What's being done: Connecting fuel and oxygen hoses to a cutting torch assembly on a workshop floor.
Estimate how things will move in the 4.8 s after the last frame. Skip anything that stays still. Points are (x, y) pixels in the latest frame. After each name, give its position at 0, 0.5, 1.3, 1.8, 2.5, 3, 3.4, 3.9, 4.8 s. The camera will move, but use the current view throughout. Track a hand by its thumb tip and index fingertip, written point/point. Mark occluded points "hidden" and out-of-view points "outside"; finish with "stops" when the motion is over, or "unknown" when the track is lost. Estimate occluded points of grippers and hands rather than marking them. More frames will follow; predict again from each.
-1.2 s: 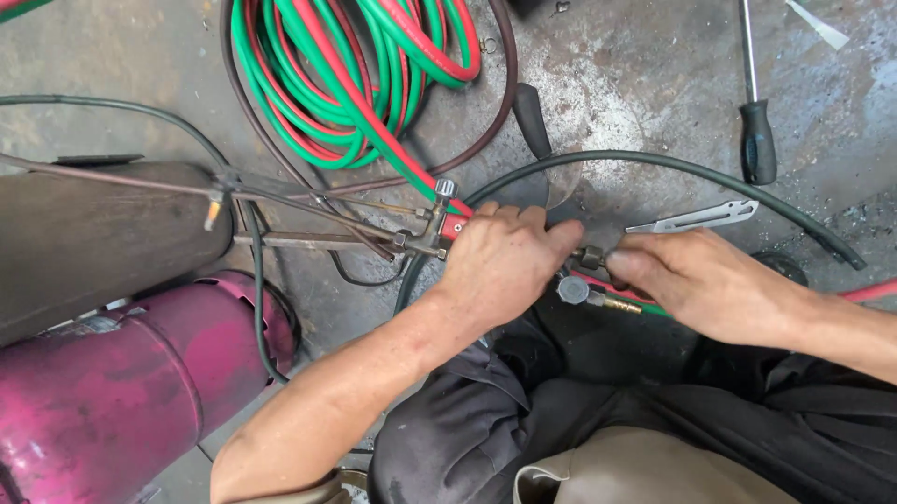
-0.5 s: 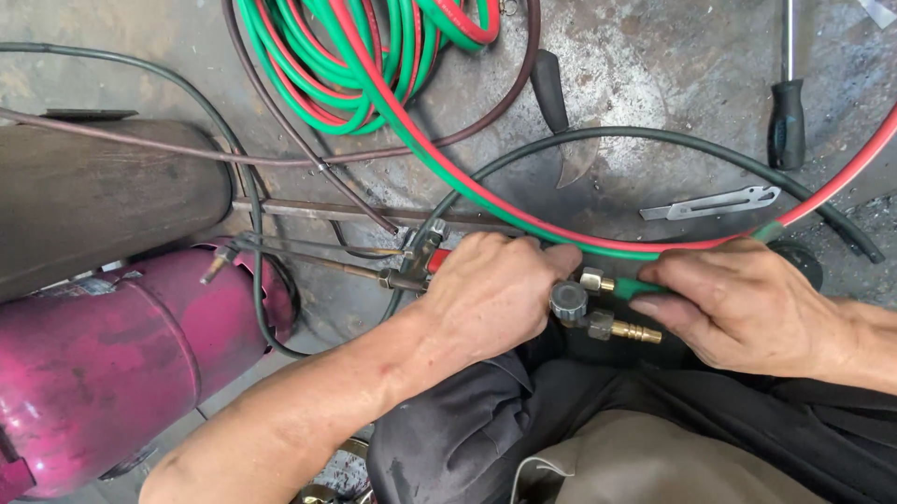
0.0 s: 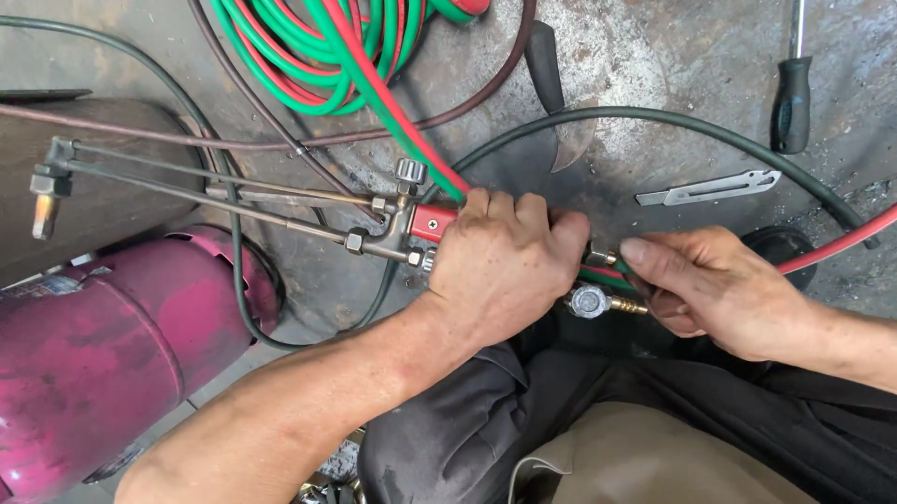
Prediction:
metal cutting torch with red handle: (429, 224) (441, 218) (462, 259) (470, 266) (484, 229) (462, 254) (466, 286) (466, 238) (453, 264)
red and green twin gas hose: (399, 129) (366, 131) (406, 129) (422, 137) (379, 119) (415, 146) (426, 169) (400, 148) (406, 165)
left hand: (550, 243)/(543, 236) (562, 259)/(565, 251) (560, 330)/(566, 314) (556, 306)/(562, 301) (603, 297)/(599, 291) (572, 298)/(568, 292) (576, 314)/(569, 310) (580, 282)/(584, 273) (557, 294)/(557, 288)
right hand: (636, 250)/(649, 291) (653, 299)/(646, 356) (604, 389)/(627, 407) (616, 341)/(637, 336) (664, 347)/(641, 380) (627, 343)/(646, 353) (652, 355)/(660, 342) (647, 327)/(631, 343) (650, 330)/(654, 316)

